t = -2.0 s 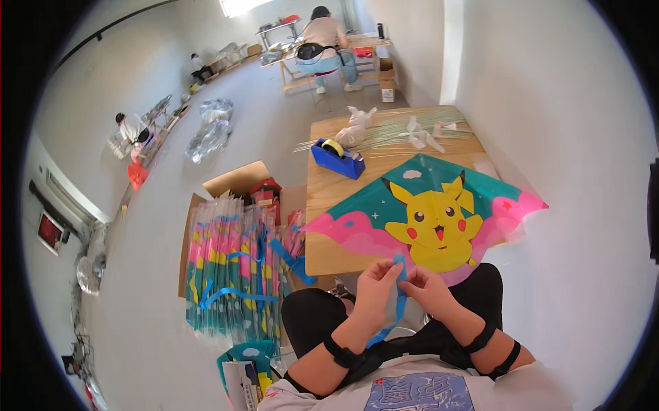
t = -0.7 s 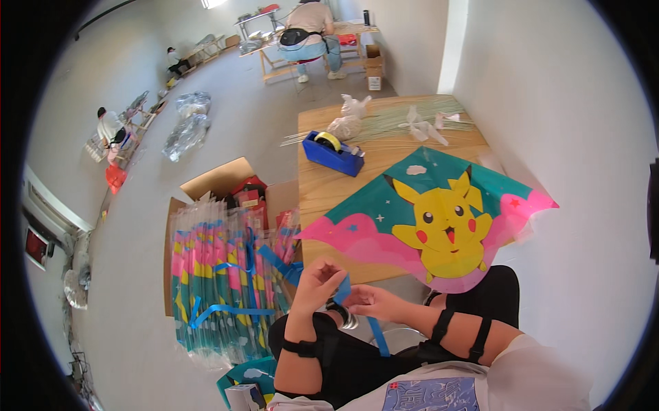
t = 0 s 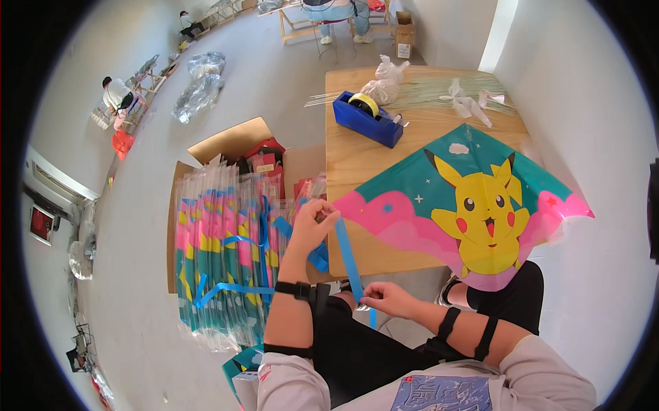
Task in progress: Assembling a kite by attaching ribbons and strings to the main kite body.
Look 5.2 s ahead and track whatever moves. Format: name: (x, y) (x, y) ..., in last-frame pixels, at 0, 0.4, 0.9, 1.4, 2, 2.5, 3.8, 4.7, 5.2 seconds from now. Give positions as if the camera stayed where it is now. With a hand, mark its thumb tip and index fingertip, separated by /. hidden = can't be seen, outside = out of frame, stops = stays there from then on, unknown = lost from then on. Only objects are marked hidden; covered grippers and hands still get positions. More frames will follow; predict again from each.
left hand: (338, 216)/(333, 215) (342, 210)/(338, 205) (345, 210)/(340, 206) (345, 211)/(341, 206) (345, 211)/(341, 207) (346, 213)/(341, 208) (340, 195)/(322, 183) (346, 236)/(345, 222) (344, 234)/(333, 211)
right hand: (362, 301)/(365, 301) (359, 298)/(361, 301) (356, 297)/(359, 301) (356, 298)/(359, 301) (356, 298)/(359, 302) (355, 297)/(358, 301) (412, 310)/(406, 308) (525, 291)/(519, 297) (526, 293)/(522, 297)

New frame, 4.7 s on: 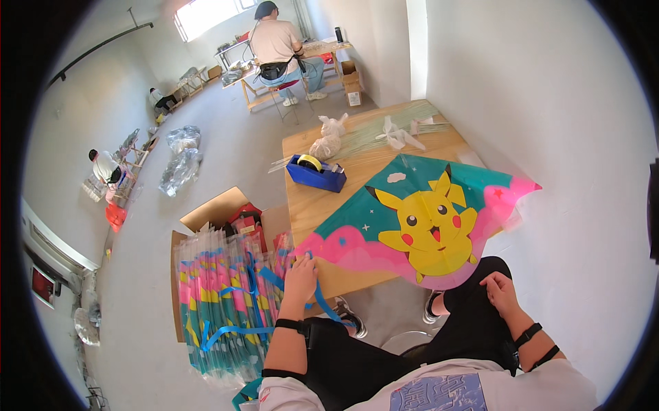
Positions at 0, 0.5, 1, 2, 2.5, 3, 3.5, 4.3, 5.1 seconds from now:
blue ribbon: (245, 331) (245, 331) (245, 331) (234, 330) (214, 294) (383, 297) (466, 280) (522, 241) (490, 253)
blue ribbon: (212, 339) (212, 339) (212, 339) (210, 341) (198, 322) (351, 291) (338, 402) (228, 367) (203, 309)
left hand: (315, 271)/(313, 260) (314, 270)/(302, 253) (281, 263)/(293, 266) (237, 327)/(238, 334) (216, 297)/(219, 302) (382, 313)/(372, 292) (245, 391)/(254, 393) (209, 338)/(206, 336) (197, 309)/(199, 309)
right hand: (487, 279)/(483, 286) (490, 280)/(487, 285) (501, 274)/(498, 282) (510, 264)/(506, 274) (496, 266)/(494, 275) (406, 307)/(399, 296) (500, 225)/(495, 224) (532, 233)/(534, 236) (500, 247)/(502, 249)

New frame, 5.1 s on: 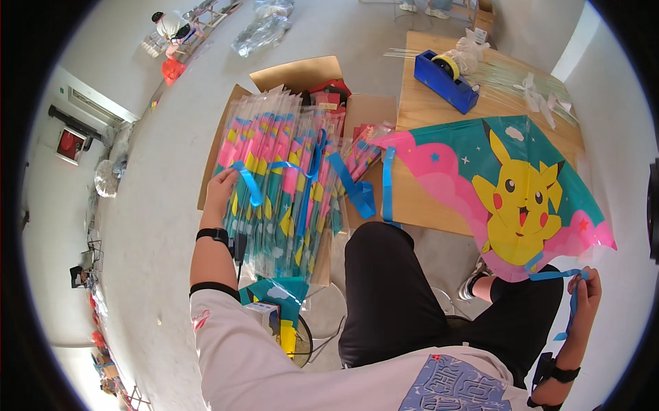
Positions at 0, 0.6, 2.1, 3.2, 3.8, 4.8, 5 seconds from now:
blue ribbon: (569, 275) (570, 279) (511, 296) (541, 308) (543, 285) (510, 309) (513, 302)
left hand: (237, 177)/(239, 177) (181, 194)/(185, 185) (521, 259)/(525, 246) (520, 310)/(508, 333) (500, 333)/(518, 309) (457, 223)/(455, 191) (457, 228)/(452, 195)
right hand: (581, 278)/(581, 281) (576, 280)/(577, 283) (512, 328)/(513, 320) (562, 295)/(569, 285) (581, 273)/(582, 266) (551, 282)/(551, 281) (551, 280)/(552, 279)

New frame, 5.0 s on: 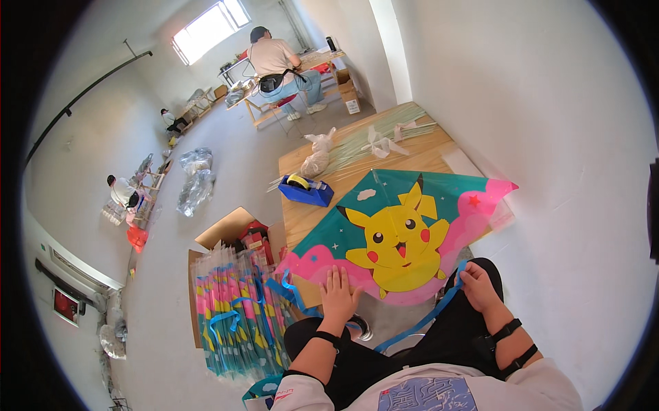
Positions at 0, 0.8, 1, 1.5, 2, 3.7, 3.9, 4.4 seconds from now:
Pikachu kite: (396, 237) (386, 244) (384, 245) (381, 249) (383, 250) (365, 267) stops
blue ribbon: (432, 313) (460, 291) (470, 279) (479, 259) (477, 261) (472, 264) (471, 261) (460, 288)
piece of clear tape: hidden hidden hidden hidden hidden (344, 171) (403, 178) (431, 273)
left hand: (360, 288)/(342, 269) (342, 298)/(327, 278) (340, 300)/(325, 281) (366, 285)/(355, 262) (389, 279)/(372, 259) (345, 176)/(347, 178) (398, 188)/(406, 190) (425, 288)/(432, 285)
right hand: (461, 274)/(460, 273) (477, 259)/(474, 258) (481, 251)/(479, 250) (485, 240)/(485, 239) (487, 239)/(486, 239) (479, 251)/(476, 252) (474, 251)/(473, 250) (458, 297)/(456, 289)

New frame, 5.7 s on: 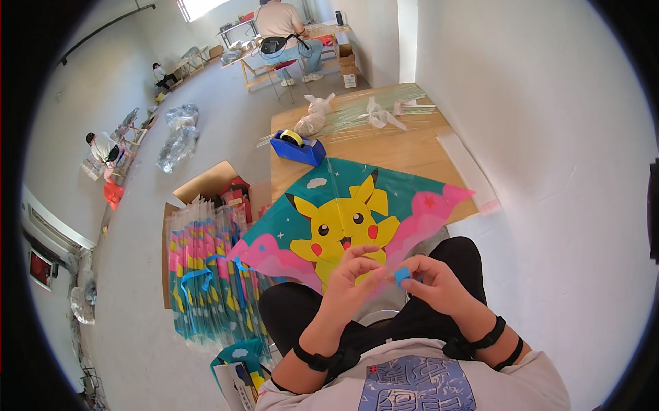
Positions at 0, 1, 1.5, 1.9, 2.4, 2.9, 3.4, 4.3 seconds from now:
blue ribbon: (403, 275) (411, 273) (409, 273) (407, 273) (408, 273) (415, 269) (451, 258) (471, 225)
piece of clear tape: (386, 273) (395, 251) (392, 251) (389, 250) (390, 250) (394, 250) (431, 227) (450, 199)
left hand: (382, 272)/(384, 272) (357, 248)/(392, 255) (357, 247)/(390, 251) (358, 248)/(390, 253) (359, 248)/(386, 252) (387, 246)/(387, 241) (434, 220)/(432, 217) (454, 193)/(446, 194)
right hand: (406, 281)/(401, 276) (408, 271)/(408, 273) (407, 272)/(406, 273) (407, 271)/(404, 272) (405, 274)/(406, 274) (409, 270)/(411, 273) (440, 244)/(439, 246) (465, 217)/(462, 228)

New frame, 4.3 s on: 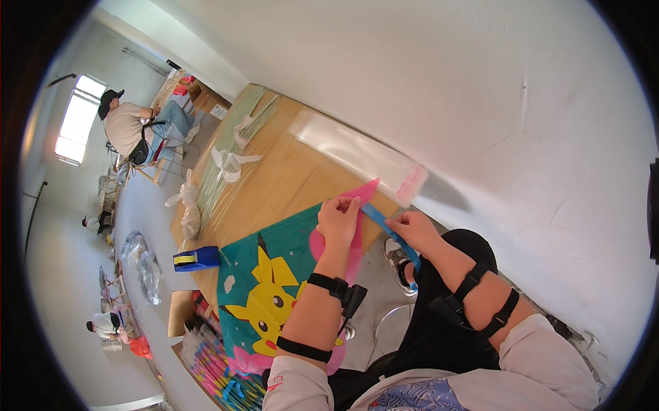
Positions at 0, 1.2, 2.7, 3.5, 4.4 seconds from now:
left hand: (356, 200)/(349, 205) (357, 199)/(353, 206) (344, 190)/(334, 197) (219, 409)/(222, 407) (238, 385)/(244, 382)
right hand: (387, 222)/(394, 231) (387, 218)/(394, 228) (409, 220)/(412, 210) (399, 241)/(393, 227) (409, 215)/(415, 215)

